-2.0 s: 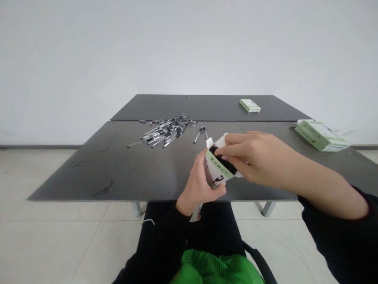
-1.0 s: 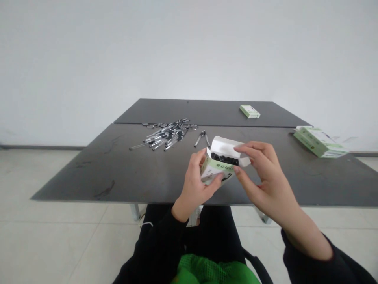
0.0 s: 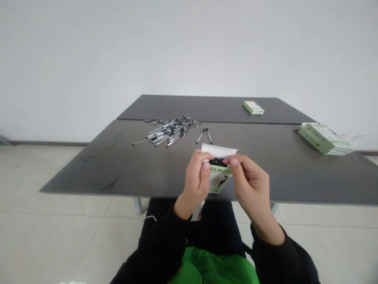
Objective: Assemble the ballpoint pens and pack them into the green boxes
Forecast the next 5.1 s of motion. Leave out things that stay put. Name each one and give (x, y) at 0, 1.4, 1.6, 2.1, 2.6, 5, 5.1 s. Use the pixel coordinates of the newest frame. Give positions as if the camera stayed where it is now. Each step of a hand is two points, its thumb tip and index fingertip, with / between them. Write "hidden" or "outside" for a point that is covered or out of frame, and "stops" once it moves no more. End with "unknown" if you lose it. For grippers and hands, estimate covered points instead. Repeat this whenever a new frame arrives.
green and white box filled with pens: (218, 174) (218, 172) (217, 172) (215, 172) (220, 172) (262, 106) (262, 106)
empty green and white box: (325, 136) (325, 136) (325, 136) (325, 136) (325, 136) (332, 117) (327, 111)
left hand: (207, 165)/(215, 160) (233, 180)/(204, 148) (231, 179)/(202, 146) (225, 177)/(211, 150) (223, 173)/(214, 154) (207, 167)/(210, 165) (211, 164)/(213, 161)
right hand: (230, 163)/(225, 162) (229, 170)/(217, 163) (218, 169)/(212, 164) (220, 173)/(205, 166) (233, 180)/(229, 162) (321, 131)/(350, 123) (308, 130)/(334, 118)

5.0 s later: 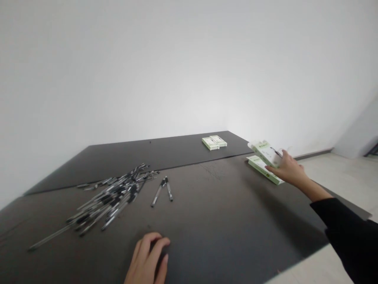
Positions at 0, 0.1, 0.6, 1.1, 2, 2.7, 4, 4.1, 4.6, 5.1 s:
empty green and white box: (266, 153) (259, 154) (173, 237) (154, 279) outside outside (157, 274) (164, 269) (155, 259) (168, 236)
left hand: (163, 251)/(169, 241) (166, 246)/(171, 236) (172, 237)/(173, 221) (146, 232)/(161, 220) (163, 278)/(160, 246) outside/(158, 283) (152, 255)/(156, 223) (165, 259)/(166, 235) (154, 241)/(163, 238) (154, 240)/(153, 226)
right hand: (265, 163)/(279, 152) (255, 167)/(268, 152) (185, 245)/(192, 211) (163, 275)/(188, 229) unknown

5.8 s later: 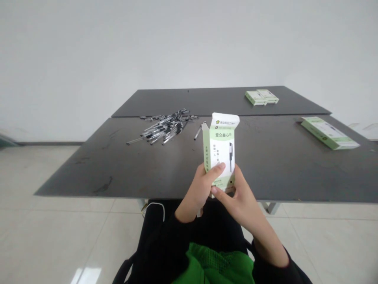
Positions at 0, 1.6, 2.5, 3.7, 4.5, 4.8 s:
empty green and white box: (220, 156) (223, 161) (287, 135) stops
clear pen barrel with black grip: (136, 140) (136, 140) (136, 140) (132, 139) (181, 144) (161, 125)
left hand: (225, 163)/(228, 159) (221, 160)/(233, 160) (201, 161)/(205, 162) (151, 155)/(156, 161) (194, 151)/(186, 155) (167, 128)/(173, 130)
right hand: (215, 183)/(220, 160) (221, 193)/(226, 160) (291, 140)/(295, 142) (137, 139)/(140, 140) (191, 145)/(191, 150) (198, 115)/(194, 116)

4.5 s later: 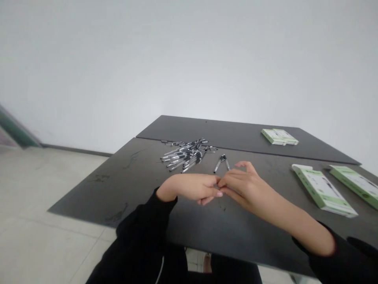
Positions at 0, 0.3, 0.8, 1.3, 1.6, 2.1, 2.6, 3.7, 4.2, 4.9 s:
clear pen barrel with black grip: (215, 186) (194, 159) (189, 156) (192, 160) (194, 158) (207, 164) (211, 167) (210, 172) (209, 165) (206, 163)
thin black ink refill: hidden hidden hidden hidden (215, 150) (242, 147) (245, 148) (248, 150) (221, 153) hidden
left hand: (226, 194)/(216, 197) (194, 162)/(198, 164) (190, 160)/(193, 158) (198, 156)/(200, 160) (199, 161)/(202, 161) (208, 164)/(212, 170) (211, 167)/(214, 174) (209, 172)/(210, 178) (208, 166)/(210, 171) (206, 161)/(209, 167)
right hand: (222, 186)/(220, 191) (224, 152)/(219, 151) (204, 152)/(206, 151) (207, 162)/(208, 159) (217, 156)/(217, 160) (238, 146)/(236, 151) (236, 148)/(232, 153) (236, 154)/(233, 158) (229, 157)/(226, 153) (231, 162)/(232, 166)

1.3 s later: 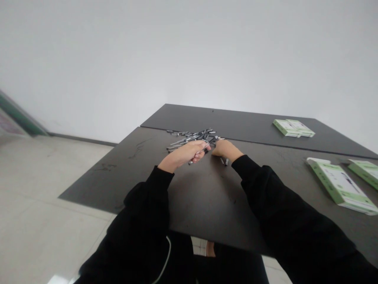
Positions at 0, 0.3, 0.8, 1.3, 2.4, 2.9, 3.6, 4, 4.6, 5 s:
clear pen barrel with black grip: (204, 151) (205, 149) (223, 155) (228, 159) (230, 165) (228, 157) (222, 155) (220, 154) (220, 156) (223, 158)
thin black ink refill: hidden (224, 141) (260, 138) (264, 139) (270, 142) (234, 145) hidden hidden hidden hidden
left hand: (208, 147)/(210, 151) (209, 153)/(211, 152) (220, 156)/(223, 162) (222, 159)/(225, 166) (220, 164)/(221, 171) (220, 157)/(221, 163) (217, 152)/(220, 159) (217, 153)/(219, 159) (217, 154)/(219, 161) (220, 157)/(221, 164)
right hand: (215, 154)/(216, 150) (226, 147)/(226, 152) (255, 136)/(251, 143) (254, 139)/(247, 144) (256, 146)/(249, 150) (244, 149)/(239, 144) (240, 155)/(241, 159) (244, 152)/(244, 149) (237, 155)/(232, 156) (241, 152)/(237, 154)

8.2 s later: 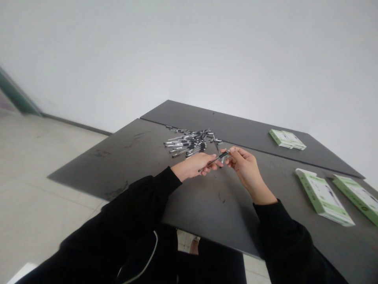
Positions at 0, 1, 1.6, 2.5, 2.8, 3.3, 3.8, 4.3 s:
left hand: (218, 154)/(221, 165) (220, 154)/(217, 159) (217, 153)/(220, 163) (221, 159)/(219, 159) (223, 159)/(220, 159) stops
right hand: (229, 148)/(226, 152) (229, 148)/(226, 152) (229, 148)/(227, 152) (232, 147)/(230, 150) (232, 149)/(230, 150) (233, 151)/(230, 151) (232, 151)/(231, 154) (231, 156)/(230, 154)

